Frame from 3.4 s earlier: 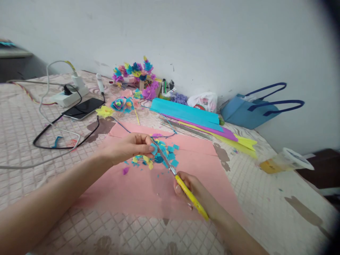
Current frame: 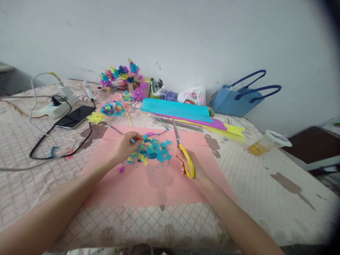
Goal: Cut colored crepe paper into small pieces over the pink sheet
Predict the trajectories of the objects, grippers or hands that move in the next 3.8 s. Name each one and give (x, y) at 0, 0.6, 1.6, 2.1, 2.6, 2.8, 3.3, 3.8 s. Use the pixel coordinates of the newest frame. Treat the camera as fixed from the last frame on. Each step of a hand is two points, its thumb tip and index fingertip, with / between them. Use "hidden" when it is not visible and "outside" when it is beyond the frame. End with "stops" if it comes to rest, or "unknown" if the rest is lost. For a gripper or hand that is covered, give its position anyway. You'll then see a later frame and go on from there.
small blue crepe paper piece: hidden (157, 148) (164, 152) (165, 154) (166, 153) (167, 153) (167, 156) (167, 155)
left hand: (143, 141)/(144, 142) (158, 149)/(159, 150) (163, 150)/(160, 156) (165, 154)/(164, 152) (165, 154)/(161, 150) (164, 155)/(164, 149) (165, 160)/(165, 159) (165, 158)/(165, 158)
right hand: (174, 148)/(177, 156) (173, 143)/(175, 150) (166, 154)/(171, 151) (168, 156)/(171, 152) (167, 155)/(172, 153) (169, 156)/(173, 153) (169, 160)/(172, 155) (168, 158)/(172, 156)

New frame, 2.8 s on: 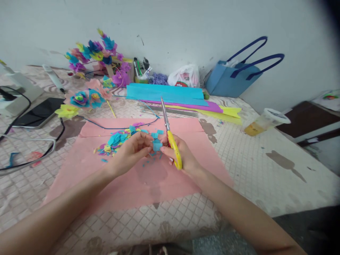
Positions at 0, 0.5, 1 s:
left hand: (153, 149)/(153, 141) (154, 154)/(155, 153) (154, 152)/(154, 152)

